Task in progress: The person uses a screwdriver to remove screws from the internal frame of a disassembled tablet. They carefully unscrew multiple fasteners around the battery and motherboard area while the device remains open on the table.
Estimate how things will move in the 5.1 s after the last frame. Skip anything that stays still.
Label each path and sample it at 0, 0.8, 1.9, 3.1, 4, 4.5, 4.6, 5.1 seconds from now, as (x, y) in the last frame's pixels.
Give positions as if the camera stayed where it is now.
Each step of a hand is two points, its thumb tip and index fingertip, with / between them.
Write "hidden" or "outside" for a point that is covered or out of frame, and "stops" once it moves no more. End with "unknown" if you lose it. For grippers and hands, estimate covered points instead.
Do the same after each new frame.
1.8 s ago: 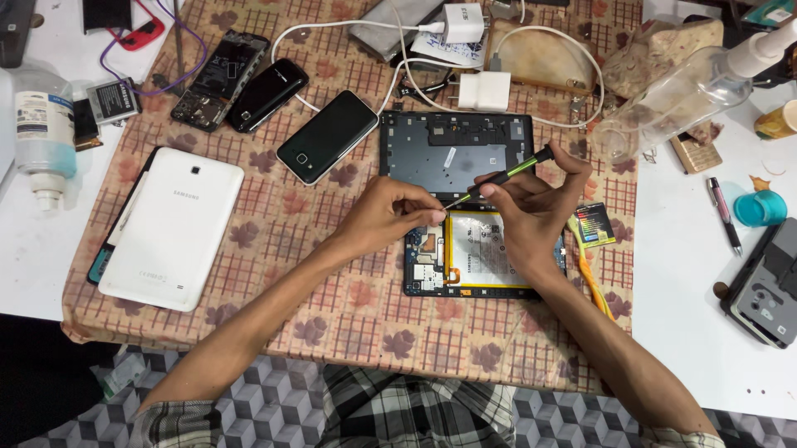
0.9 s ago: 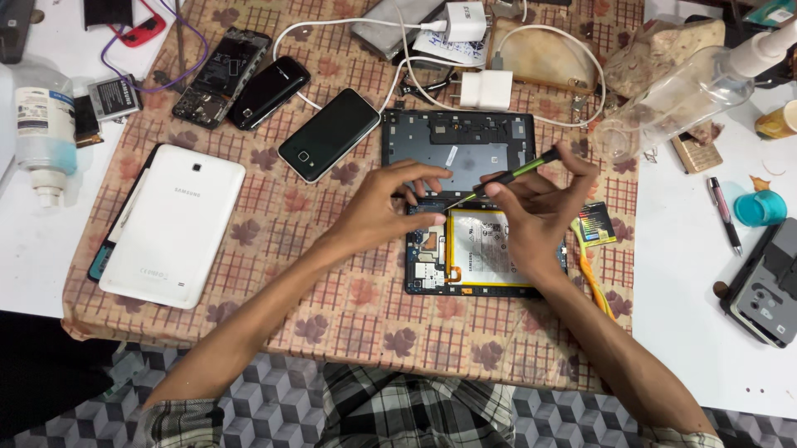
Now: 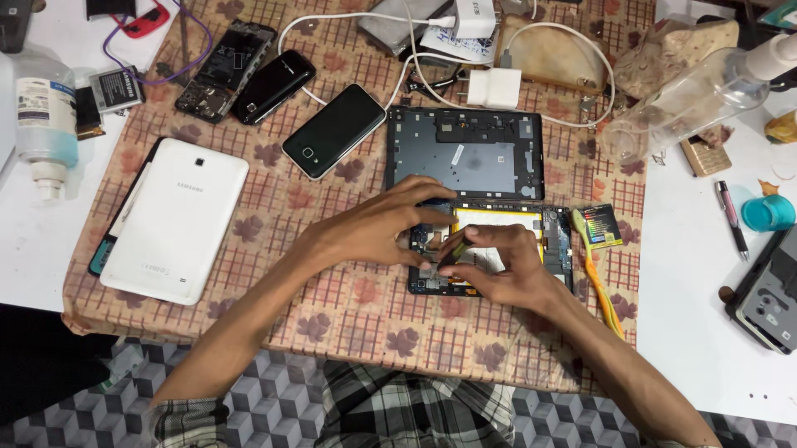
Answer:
green and black precision screwdriver: (456, 248) (455, 253) (454, 264) (450, 268) stops
right hand: (449, 272)/(466, 222) (449, 274)/(448, 238) (441, 280)/(439, 267) (439, 289)/(439, 267) (448, 287)/(460, 264) (446, 281)/(440, 260) (436, 277)/(438, 268) (446, 290)/(464, 270)

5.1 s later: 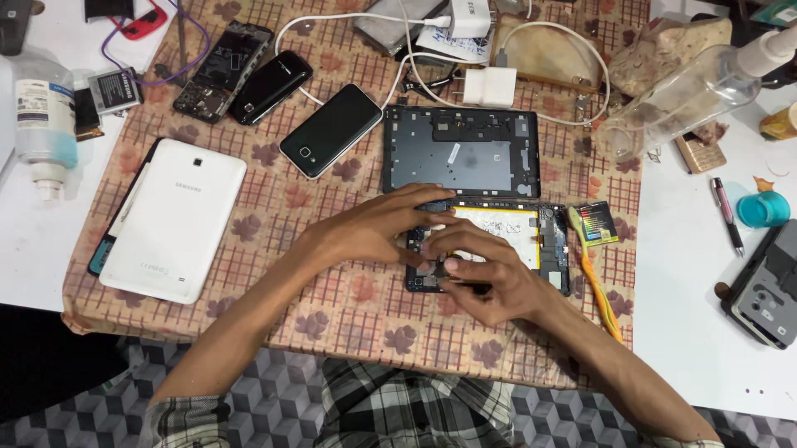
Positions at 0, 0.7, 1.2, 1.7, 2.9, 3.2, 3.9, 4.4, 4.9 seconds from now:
left hand: (417, 273)/(453, 221) (420, 272)/(452, 216) (417, 272)/(450, 219) (423, 270)/(452, 218) (396, 208)/(411, 161) (395, 206)/(407, 159) (396, 203)/(410, 160) (397, 205)/(411, 162) (403, 200)/(414, 166)
right hand: (442, 287)/(459, 267) (432, 288)/(443, 264) (436, 291)/(447, 262) (443, 280)/(455, 260) (428, 299)/(444, 266) (434, 283)/(441, 263) (441, 280)/(444, 262) (439, 272)/(437, 243) (435, 288)/(456, 261)

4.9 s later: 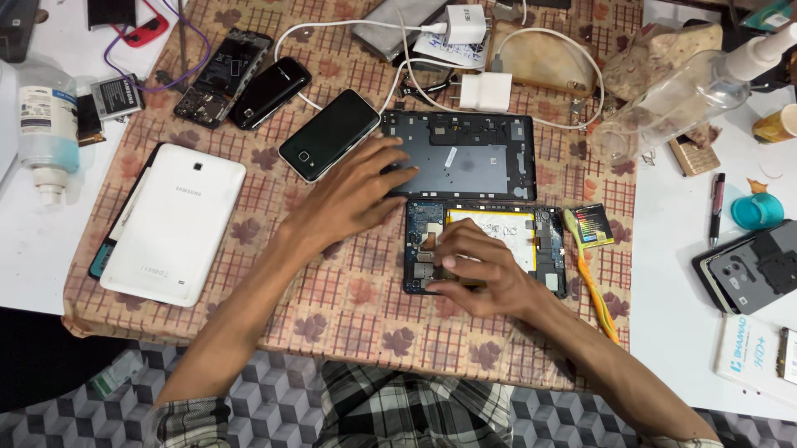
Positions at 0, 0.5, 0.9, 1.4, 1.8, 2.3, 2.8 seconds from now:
green and black precision screwdriver: (442, 266) (440, 259) (439, 262) (442, 259) (444, 249) (443, 257) (452, 245)
left hand: (400, 204)/(411, 170) (418, 213)/(425, 193) (425, 235)/(437, 216) (427, 231)/(436, 214) (424, 229)/(435, 212) (422, 228)/(434, 210) (420, 218)/(427, 199)
right hand: (433, 292)/(452, 264) (434, 277)/(440, 248) (432, 281)/(440, 255) (427, 283)/(440, 252) (431, 276)/(441, 236) (429, 275)/(445, 243) (446, 264)/(444, 252)

